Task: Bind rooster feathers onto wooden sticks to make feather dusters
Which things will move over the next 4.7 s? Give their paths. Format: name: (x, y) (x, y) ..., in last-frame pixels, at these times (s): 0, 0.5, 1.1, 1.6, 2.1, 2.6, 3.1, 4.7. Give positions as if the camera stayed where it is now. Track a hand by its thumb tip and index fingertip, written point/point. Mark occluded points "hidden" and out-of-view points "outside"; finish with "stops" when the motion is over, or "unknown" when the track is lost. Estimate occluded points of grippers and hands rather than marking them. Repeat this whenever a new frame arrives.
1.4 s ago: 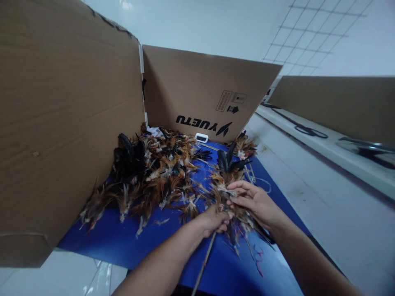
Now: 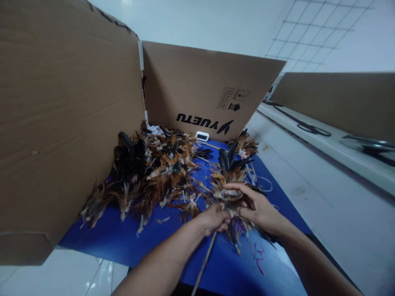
right hand: (239, 209)/(225, 188) (234, 199)/(226, 191) (229, 192)/(224, 197) (227, 196)/(225, 195) (229, 200)/(230, 201) (229, 200)/(228, 201) (224, 199)/(222, 200) (227, 199)/(228, 205)

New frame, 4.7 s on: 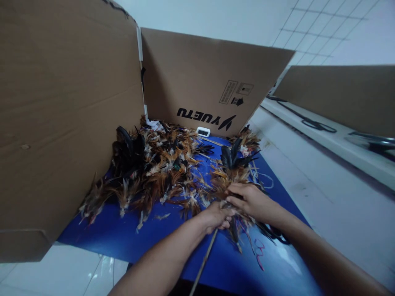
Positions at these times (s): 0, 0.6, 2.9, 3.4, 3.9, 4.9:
small brown feather tuft: hidden hidden (98, 196) (128, 194) (200, 177) (228, 197)
right hand: (228, 196)/(230, 202) (232, 184)/(234, 183) (107, 201)/(109, 205) (131, 195)/(141, 192) (201, 175)/(197, 173) (229, 194)/(230, 201)

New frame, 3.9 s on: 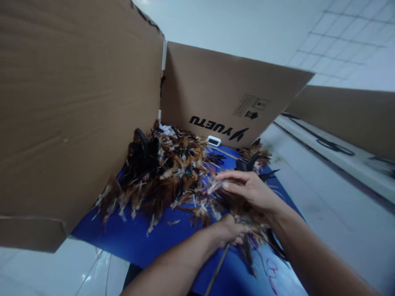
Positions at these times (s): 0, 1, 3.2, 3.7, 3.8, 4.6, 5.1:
feather duster on wooden stick: (241, 210) (242, 206) (270, 208) (270, 201) (271, 201) (270, 202) (258, 200)
small brown feather tuft: (219, 186) (244, 210) hidden hidden hidden hidden hidden
left hand: (255, 231)/(253, 228) (259, 231)/(253, 228) (270, 230)/(266, 220) (260, 227)/(254, 210) (260, 226)/(255, 210) (258, 204)/(254, 217) (269, 228)/(254, 226)
right hand: (221, 184)/(216, 181) (245, 207)/(245, 215) (266, 233)/(254, 221) (258, 201)/(253, 199) (258, 201)/(253, 201) (260, 201)/(256, 197) (250, 202)/(242, 205)

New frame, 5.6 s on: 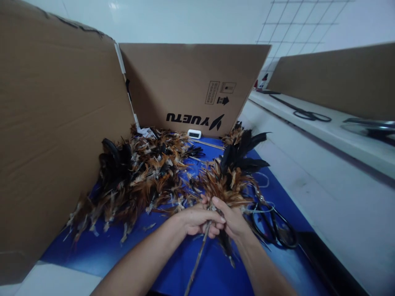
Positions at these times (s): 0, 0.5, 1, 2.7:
feather duster on wooden stick: (221, 191) (219, 193) (209, 183) (179, 165)
left hand: (228, 223)/(220, 221) (227, 223)/(209, 217) (214, 209)/(200, 208) (188, 183)/(179, 187)
right hand: (212, 197)/(207, 197) (234, 188)/(217, 186) (229, 190)/(226, 178) (220, 190)/(216, 178)

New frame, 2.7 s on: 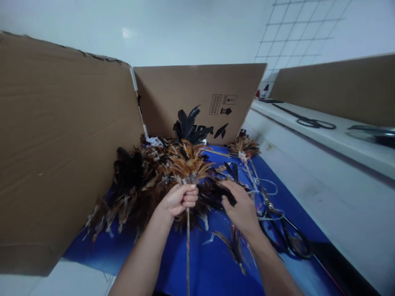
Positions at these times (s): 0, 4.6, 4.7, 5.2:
feather duster on wooden stick: (188, 170) (195, 184) (195, 179) (197, 180)
small brown feather tuft: hidden (151, 181) (170, 174) (194, 185)
left hand: (197, 187)/(188, 191) (208, 196)/(204, 200) (207, 201)/(199, 199) (209, 201)/(205, 201)
right hand: (227, 195)/(223, 184) (152, 191)/(162, 189) (167, 183)/(176, 179) (195, 189)/(200, 190)

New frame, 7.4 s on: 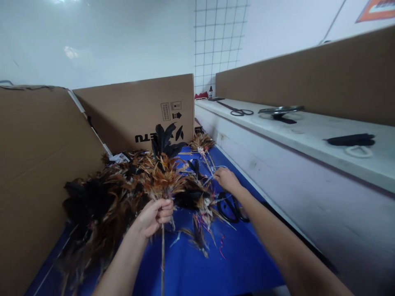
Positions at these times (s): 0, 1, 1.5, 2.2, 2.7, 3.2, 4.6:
feather duster on wooden stick: (162, 183) (163, 181) (159, 177) (151, 182) (170, 184) (177, 183) (185, 186)
white binding string: (214, 177) (224, 156) (197, 169) (155, 274) (180, 290) (187, 282) (210, 245)
left hand: (170, 202)/(162, 208) (174, 198)/(165, 205) (169, 196)/(160, 202) (162, 207)/(150, 212) (180, 213)/(173, 213) (184, 219)/(178, 218) (189, 218)/(183, 212)
right hand: (215, 176)/(213, 178) (213, 110)/(217, 111) (194, 2)/(185, 29) (179, 210)/(178, 219) (183, 219)/(186, 226) (189, 219)/(190, 224) (208, 208)/(209, 215)

